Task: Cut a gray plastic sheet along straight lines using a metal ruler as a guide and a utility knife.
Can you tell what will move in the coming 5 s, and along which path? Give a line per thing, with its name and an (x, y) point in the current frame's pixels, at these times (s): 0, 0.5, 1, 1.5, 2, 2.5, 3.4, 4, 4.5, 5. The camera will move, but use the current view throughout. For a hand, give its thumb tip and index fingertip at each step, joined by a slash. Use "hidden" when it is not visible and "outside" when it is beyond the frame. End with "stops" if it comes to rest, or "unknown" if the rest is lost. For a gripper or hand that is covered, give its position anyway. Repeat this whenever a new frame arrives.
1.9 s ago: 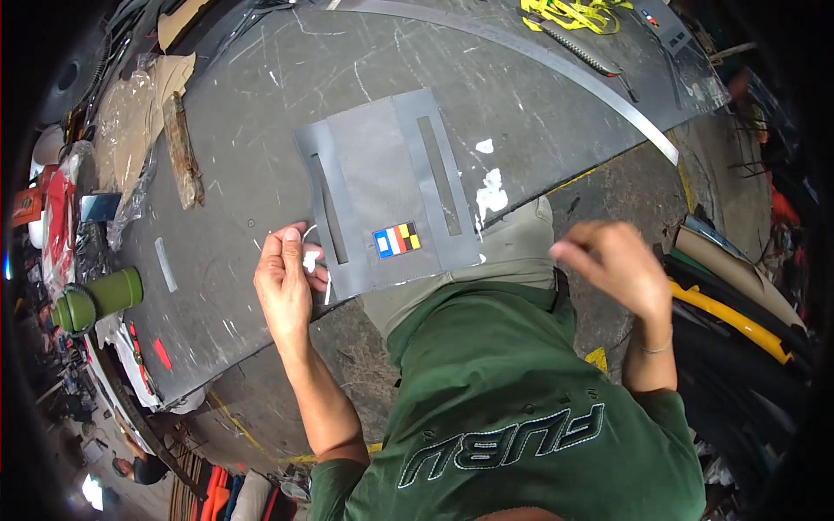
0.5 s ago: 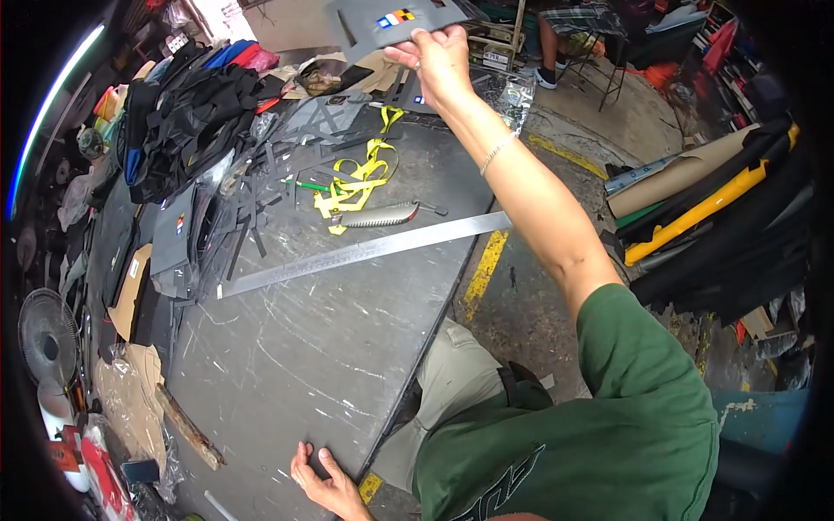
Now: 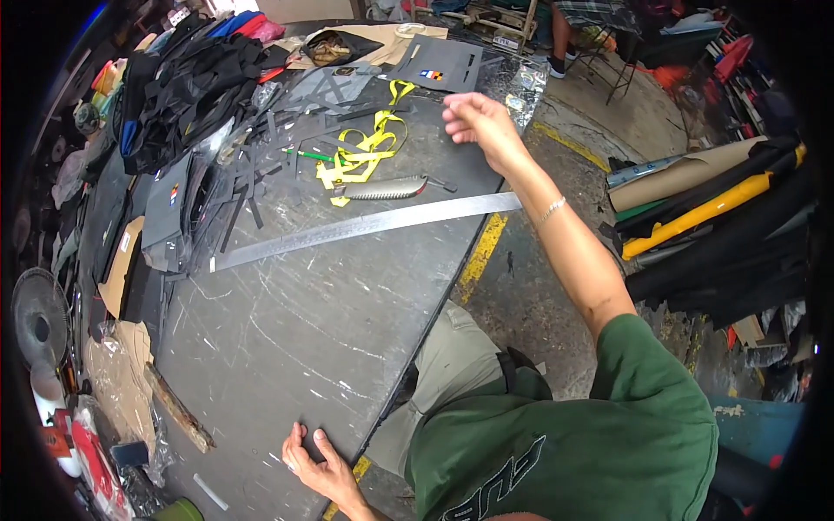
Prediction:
gray plastic sheet with flag patch: (165, 206) (165, 206) (165, 206) (166, 210) (165, 212) (168, 214) (158, 209) (266, 337) (274, 331) (328, 362)
long metal ruler: (365, 225) (365, 225) (334, 230) (348, 225) (338, 236) (332, 234) (333, 233) (359, 247) (395, 261) (361, 307)
utility knife: (388, 189) (379, 190) (436, 182) (486, 205) (472, 242) (460, 241) (466, 238) (493, 273) (525, 304) (500, 374)
left hand: (317, 434)/(296, 427) (250, 384)/(238, 374) (190, 233)/(173, 228) (175, 249)/(169, 239) (187, 221)/(177, 219) (191, 182)/(177, 186) (154, 203)/(155, 209) (315, 366)/(288, 348) (304, 338)/(257, 304) (368, 360)/(294, 336)
right hand: (453, 104)/(447, 100) (393, 202)/(384, 176) (455, 196)/(445, 172) (497, 211)/(495, 195) (484, 249)/(483, 232) (465, 254)/(476, 234) (466, 252)/(479, 232) (493, 286)/(498, 263) (526, 317)/(508, 281) (501, 387)/(484, 347)

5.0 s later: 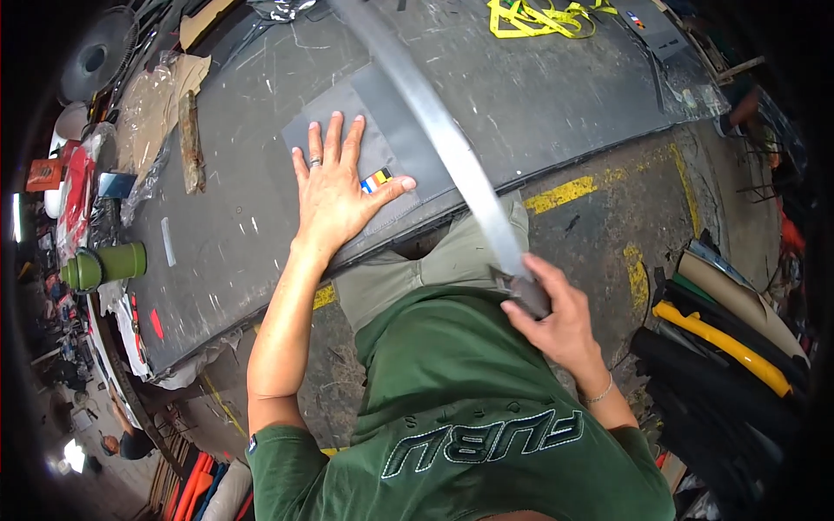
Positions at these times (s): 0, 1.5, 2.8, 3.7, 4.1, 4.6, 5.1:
long metal ruler: (443, 130) (433, 179) stops
utility knife: (523, 292) (505, 258) (502, 234) (489, 208) stops
left hand: (408, 187)/(354, 119) (396, 145)/(357, 91) (407, 155)/(367, 95) (409, 168)/(364, 94) (409, 165)/(364, 93) unknown
right hand: (510, 306)/(528, 255) (488, 267)/(486, 234) (476, 246)/(477, 245) (463, 220)/(463, 224) (464, 215)/(463, 222) stops

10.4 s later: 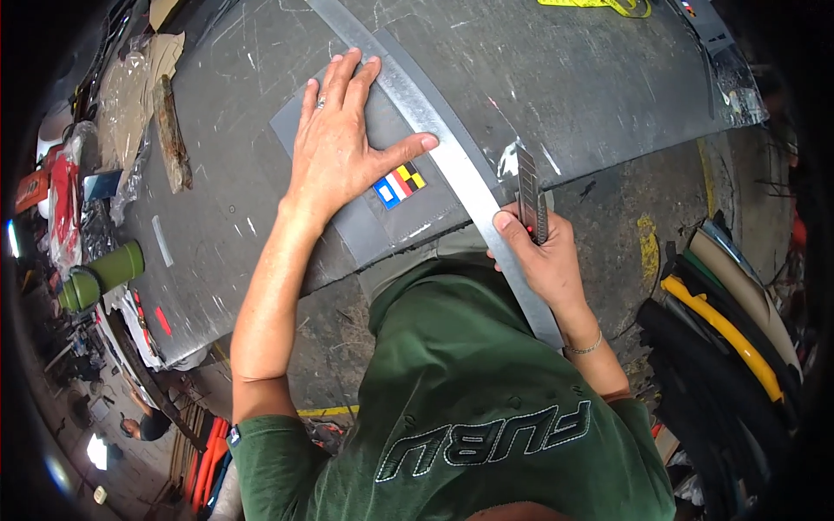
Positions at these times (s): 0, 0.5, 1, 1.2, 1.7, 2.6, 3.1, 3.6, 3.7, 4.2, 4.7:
long metal ruler: (450, 154) (457, 163) (460, 172) (460, 172) (459, 172) (451, 172) (454, 174) stops
utility knife: (532, 197) (525, 194) (525, 190) (525, 190) (526, 193) (569, 236) (581, 208) (531, 190) (529, 190) (537, 197) (538, 199)
left hand: (430, 148)/(373, 61) (436, 154)/(375, 66) (436, 169)/(369, 69) (437, 170)/(371, 69) (438, 172)/(375, 68) (433, 165)/(364, 67) (426, 158)/(360, 61) (434, 166)/(371, 65) (435, 168)/(372, 66) stops
right hand: (496, 216)/(493, 221) (492, 208)/(489, 210) (491, 208)/(487, 211) (491, 210)/(487, 210) (494, 210)/(488, 215) (559, 234)/(557, 246) (566, 206)/(559, 215) (496, 205)/(495, 214) (491, 206)/(491, 213) stops

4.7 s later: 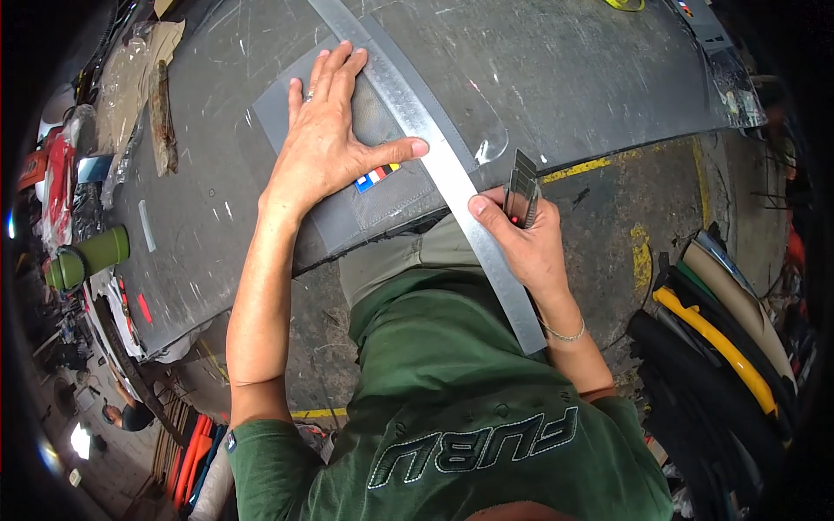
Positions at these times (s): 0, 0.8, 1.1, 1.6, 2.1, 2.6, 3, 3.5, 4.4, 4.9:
long metal ruler: (440, 159) (439, 158) (443, 160) (442, 162) (441, 162) (440, 159) (442, 166) (443, 158) (436, 146) (432, 144)
utility knife: (523, 190) (516, 186) (515, 180) (518, 179) (521, 181) (528, 185) (594, 198) (533, 179) (401, 54) (402, 59)
left hand: (417, 161)/(359, 56) (417, 156)/(359, 55) (415, 146)/(360, 56) (422, 145)/(363, 59) (421, 148)/(363, 58) (422, 146)/(360, 59) (422, 143)/(358, 56) (421, 142)/(359, 49) (421, 137)/(369, 49) (428, 142)/(368, 55)
right hand: (471, 200)/(473, 207) (471, 199)/(472, 207) (470, 198)/(474, 205) (469, 199)/(472, 206) (468, 202)/(471, 205) (495, 191)/(488, 195) (570, 190)/(561, 194) (498, 199)/(504, 197) (434, 97)/(415, 40) (438, 98)/(410, 44)

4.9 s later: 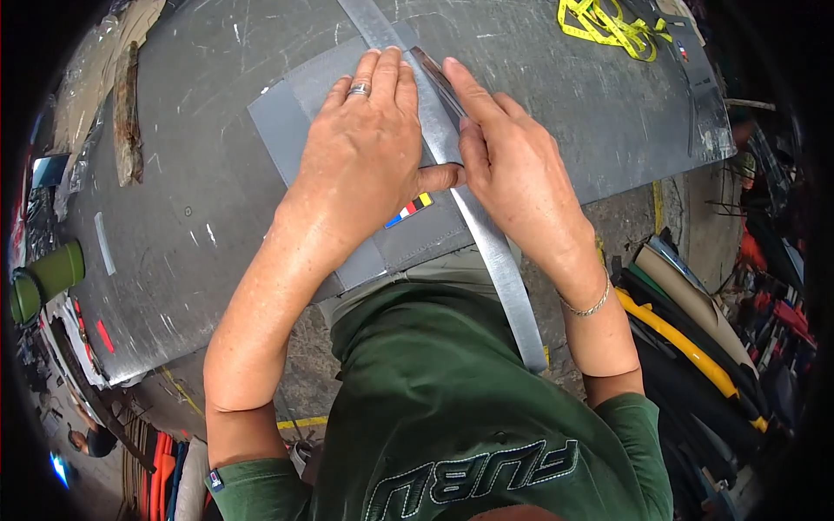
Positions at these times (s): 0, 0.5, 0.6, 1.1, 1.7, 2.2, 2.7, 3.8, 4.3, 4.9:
long metal ruler: (456, 176) (458, 180) (457, 181) (466, 183) (469, 191) (470, 198) (468, 200) (473, 205) stops
utility knife: (439, 81) (436, 81) (439, 85) (485, 169) (505, 213) (630, 201) (489, 127) (472, 132) (478, 150) (490, 117)
left hand: (448, 171)/(397, 67) (445, 164)/(398, 70) (444, 165)/(398, 69) (437, 165)/(389, 64) (436, 164)/(391, 59) (435, 167)/(380, 61) (450, 178)/(391, 62) (459, 180)/(397, 56) (452, 177)/(399, 51) (450, 174)/(397, 59)
right hand: (471, 130)/(452, 66) (468, 127)/(445, 67) (471, 131)/(448, 70) (516, 218)/(494, 146) (531, 267)/(522, 203) (632, 199)/(645, 165) outside/(432, 29) outside/(428, 49) (455, 9)/outside outside/(472, 2)

